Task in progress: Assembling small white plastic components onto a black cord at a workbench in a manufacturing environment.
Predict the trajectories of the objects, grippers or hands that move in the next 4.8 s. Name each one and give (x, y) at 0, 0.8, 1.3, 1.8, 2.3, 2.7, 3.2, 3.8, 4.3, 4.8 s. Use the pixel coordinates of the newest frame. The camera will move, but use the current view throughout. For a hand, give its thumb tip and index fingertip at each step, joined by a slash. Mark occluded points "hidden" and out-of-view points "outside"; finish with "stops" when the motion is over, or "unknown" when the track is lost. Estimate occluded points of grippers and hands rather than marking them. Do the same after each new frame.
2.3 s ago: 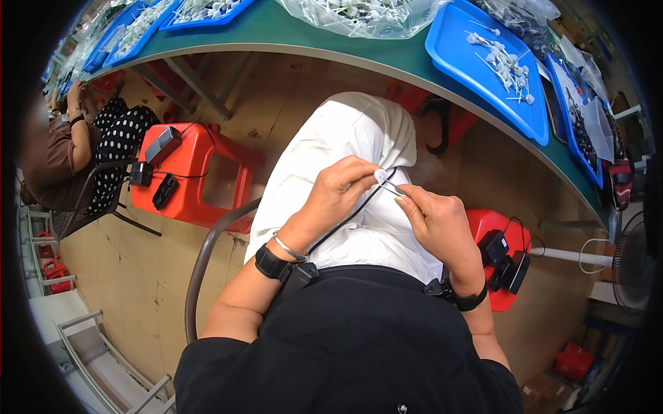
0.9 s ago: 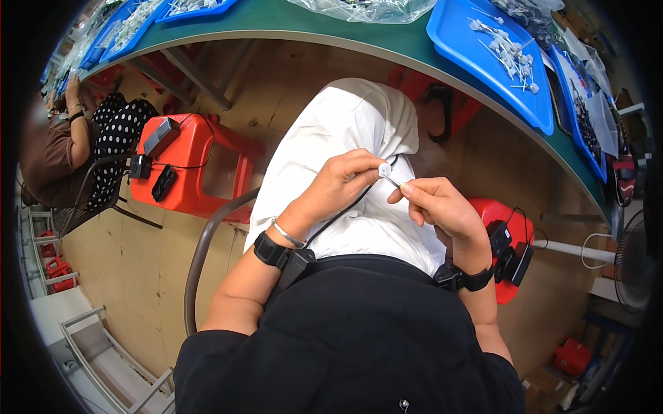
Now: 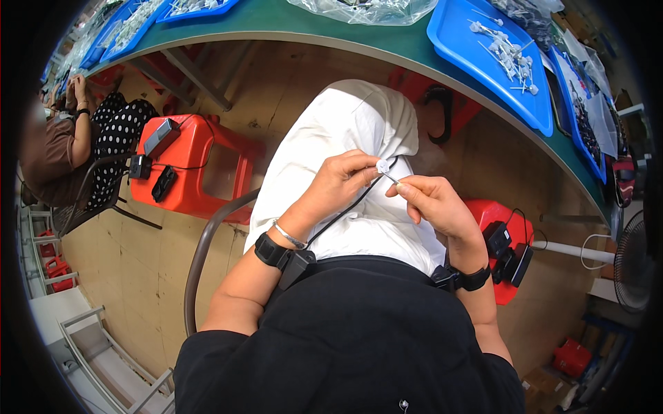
right hand: (397, 188)/(387, 200) (394, 186)/(396, 177) (399, 185)/(387, 200) (399, 187)/(388, 203) (398, 187)/(388, 203) (398, 189)/(389, 201) (396, 188)/(388, 197) (396, 187)/(387, 193) (397, 186)/(398, 196) (397, 185)/(396, 193)

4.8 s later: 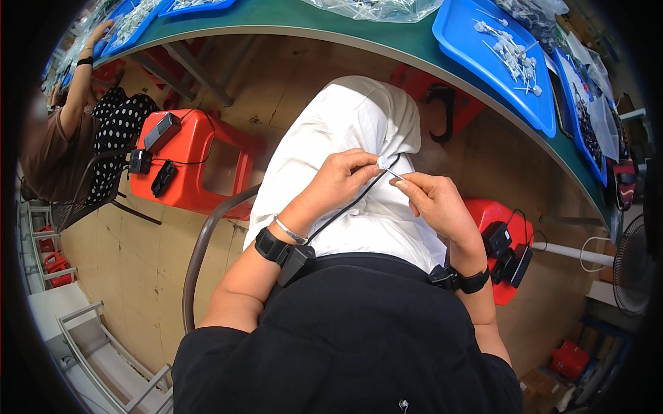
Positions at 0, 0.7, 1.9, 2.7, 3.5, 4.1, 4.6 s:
right hand: (400, 183)/(398, 191) (396, 176)/(397, 165) (400, 182)/(406, 167) (405, 183)/(408, 168) (403, 183)/(408, 167) (400, 183)/(412, 189) (402, 185)/(408, 196)

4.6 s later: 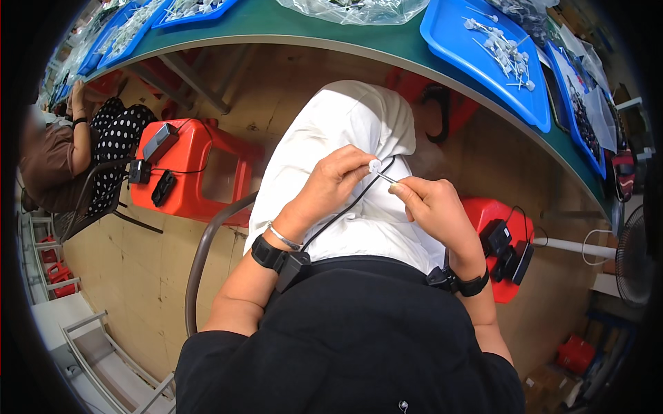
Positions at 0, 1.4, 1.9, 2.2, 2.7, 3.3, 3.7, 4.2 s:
left hand: (366, 171)/(374, 164) (368, 171)/(375, 165) (373, 175)/(382, 172) (370, 172)/(379, 169) (372, 177)/(380, 173) (370, 181)/(377, 178) (372, 180)/(380, 178) (371, 185)/(379, 186)
right hand: (396, 188)/(403, 197) (395, 183)/(403, 185) (395, 185)/(400, 178) (395, 189)/(402, 182) (395, 186)/(405, 180) (400, 187)/(415, 189) stops

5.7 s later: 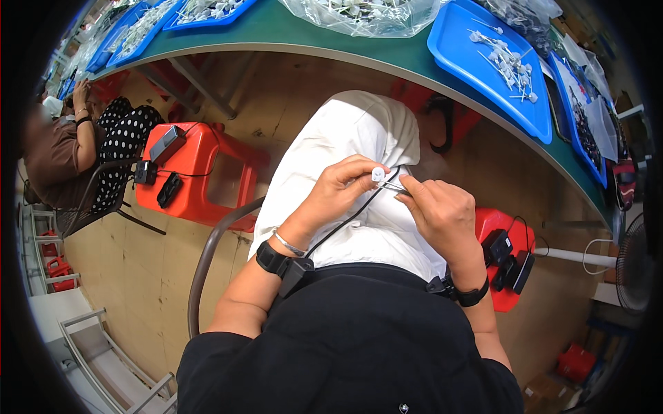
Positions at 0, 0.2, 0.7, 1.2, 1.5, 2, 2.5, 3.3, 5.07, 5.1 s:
metal tweezers: (397, 187) (396, 188) (402, 180) (423, 184) (422, 175) (433, 168) (443, 174) (395, 181) stops
white plastic stemmed component: (378, 175) (380, 177) (382, 163) outside hidden hidden hidden hidden hidden hidden
white plastic stemmed component: hidden hidden hidden hidden hidden hidden (475, 46) (377, 168) stops
left hand: (377, 178)/(388, 172) (379, 181)/(389, 175) (382, 169)/(391, 164) outside (440, 14)/(450, 2) (489, 68)/(473, 61) (475, 59)/(475, 63) (377, 171)/(379, 166) stops
right hand: (399, 199)/(406, 180) (397, 199)/(403, 180) (403, 190)/(410, 172) (417, 192)/(429, 173) (418, 185)/(430, 167) (428, 177)/(441, 163) (442, 173)/(450, 159) (396, 192)/(398, 181) (397, 195)/(403, 202) (398, 194)/(403, 202)

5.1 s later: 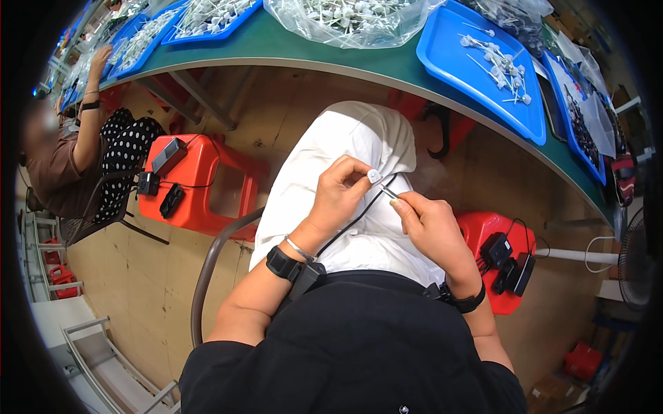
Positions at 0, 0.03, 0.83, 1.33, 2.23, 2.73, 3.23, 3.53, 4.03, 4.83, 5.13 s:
right hand: (393, 203)/(399, 210) (394, 202)/(399, 209) (397, 200)/(389, 212) (396, 200)/(386, 213) (392, 203)/(386, 216) (392, 202)/(387, 215) (392, 201)/(386, 216) (393, 197)/(391, 199) (395, 191)/(401, 185) stops

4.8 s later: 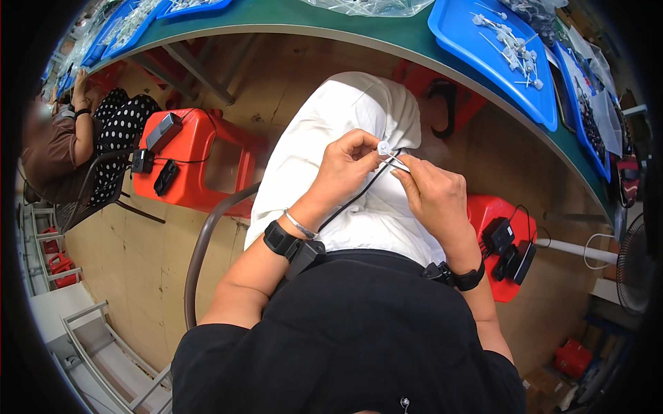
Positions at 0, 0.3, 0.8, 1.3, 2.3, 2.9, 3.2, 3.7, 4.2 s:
right hand: (394, 173)/(404, 162) (397, 172)/(407, 162) (400, 172)/(409, 161) (404, 172)/(413, 162) (394, 174)/(403, 165) (395, 174)/(404, 165) (393, 176)/(404, 167) (397, 181)/(411, 186) (397, 185)/(408, 180)

